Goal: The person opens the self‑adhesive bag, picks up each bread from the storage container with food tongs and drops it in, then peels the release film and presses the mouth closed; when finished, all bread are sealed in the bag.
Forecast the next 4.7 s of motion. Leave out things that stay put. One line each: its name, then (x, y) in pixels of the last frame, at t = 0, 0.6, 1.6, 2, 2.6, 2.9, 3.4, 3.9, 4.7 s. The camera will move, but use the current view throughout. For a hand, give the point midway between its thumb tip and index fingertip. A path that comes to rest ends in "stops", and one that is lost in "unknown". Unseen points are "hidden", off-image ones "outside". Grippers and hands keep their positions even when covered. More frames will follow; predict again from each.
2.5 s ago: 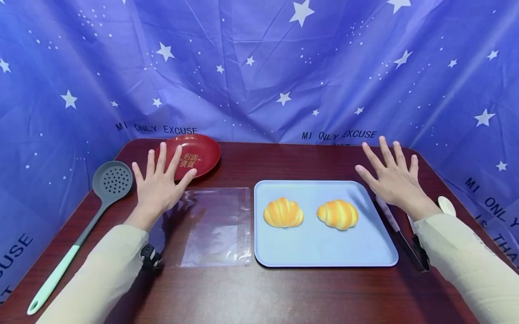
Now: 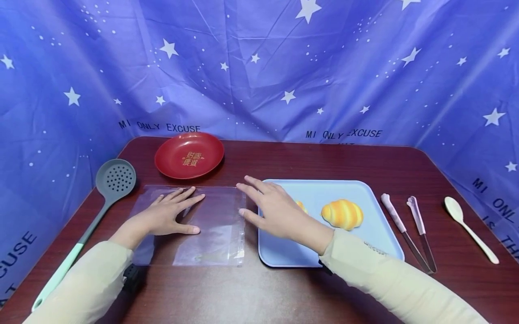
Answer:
right hand: (241, 199) (236, 223) (236, 227) stops

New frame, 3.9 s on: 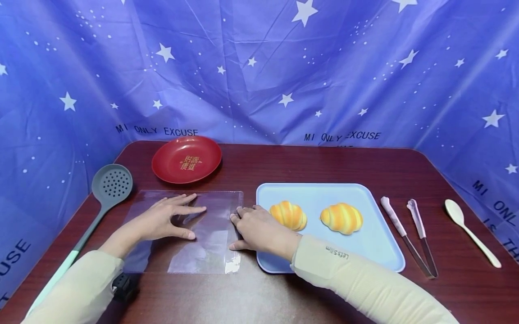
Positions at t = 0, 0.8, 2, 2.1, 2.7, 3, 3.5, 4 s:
clear self-adhesive plastic bag: (188, 231) (188, 229) (187, 228) (186, 229) (188, 228) (188, 228) (186, 223) (185, 218)
left hand: (202, 223) (199, 222) (200, 217) (202, 220) (207, 223) (204, 223) (199, 213) (194, 200)

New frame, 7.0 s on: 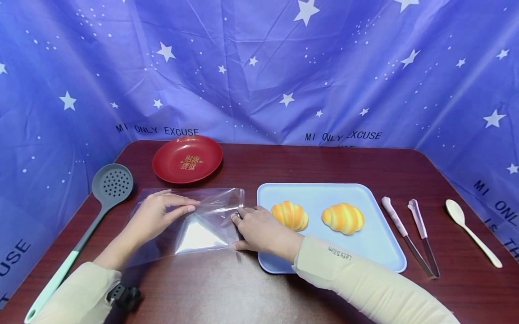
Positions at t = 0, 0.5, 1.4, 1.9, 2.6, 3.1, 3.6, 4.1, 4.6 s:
pink-tipped food tongs: (413, 235) (413, 235) (413, 235) (413, 235) (413, 235) (413, 235) (429, 235) (432, 234) (434, 232)
right hand: (235, 232) (237, 231) (291, 216) (364, 204) (426, 204) (426, 217) (421, 226) (428, 236) (428, 234)

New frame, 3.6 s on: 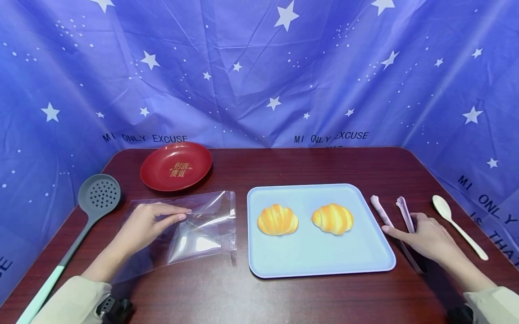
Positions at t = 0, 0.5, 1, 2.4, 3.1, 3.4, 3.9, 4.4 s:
pink-tipped food tongs: (403, 232) (404, 230) (407, 229) (405, 195) (365, 185) (342, 189) (321, 194) (332, 194)
right hand: (408, 223) (414, 232) (414, 230) (412, 199) (374, 196) (350, 198) (330, 201) (339, 201)

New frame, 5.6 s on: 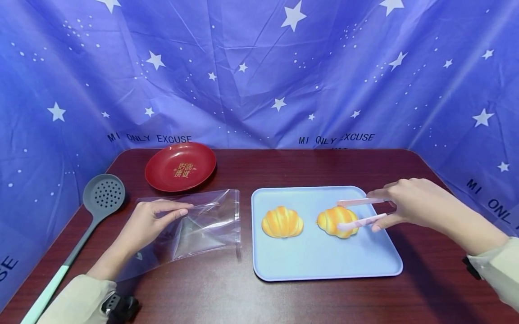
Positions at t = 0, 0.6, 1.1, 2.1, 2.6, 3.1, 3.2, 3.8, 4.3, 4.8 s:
pink-tipped food tongs: (379, 209) (379, 211) (379, 213) (380, 211) (378, 213) (376, 206) (373, 204) (323, 194) (279, 203) (254, 209)
yellow striped croissant bread: (338, 221) (338, 222) (338, 222) (338, 221) (337, 220) (336, 211) (332, 207) (281, 200) (241, 211) (215, 218)
left hand: (191, 211) (189, 208) (190, 210) (191, 210) (192, 210) (192, 209) (193, 209) (193, 208) (190, 202) (190, 200)
right hand: (375, 215) (374, 218) (373, 219) (374, 217) (375, 216) (375, 207) (372, 204) (321, 197) (275, 207) (251, 212)

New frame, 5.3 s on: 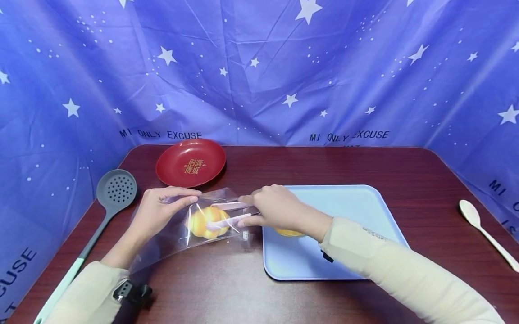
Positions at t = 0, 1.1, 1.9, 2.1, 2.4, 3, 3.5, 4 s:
pink-tipped food tongs: (246, 212) (243, 207) (238, 208) (237, 211) (229, 213) (226, 216) (221, 210) (223, 214)
yellow striped croissant bread: (209, 222) (207, 216) (200, 217) (198, 221) (189, 226) (191, 228) (188, 222) (191, 227)
right hand: (241, 215) (245, 212) (239, 212) (236, 213) (227, 217) (220, 220) (219, 215) (222, 217)

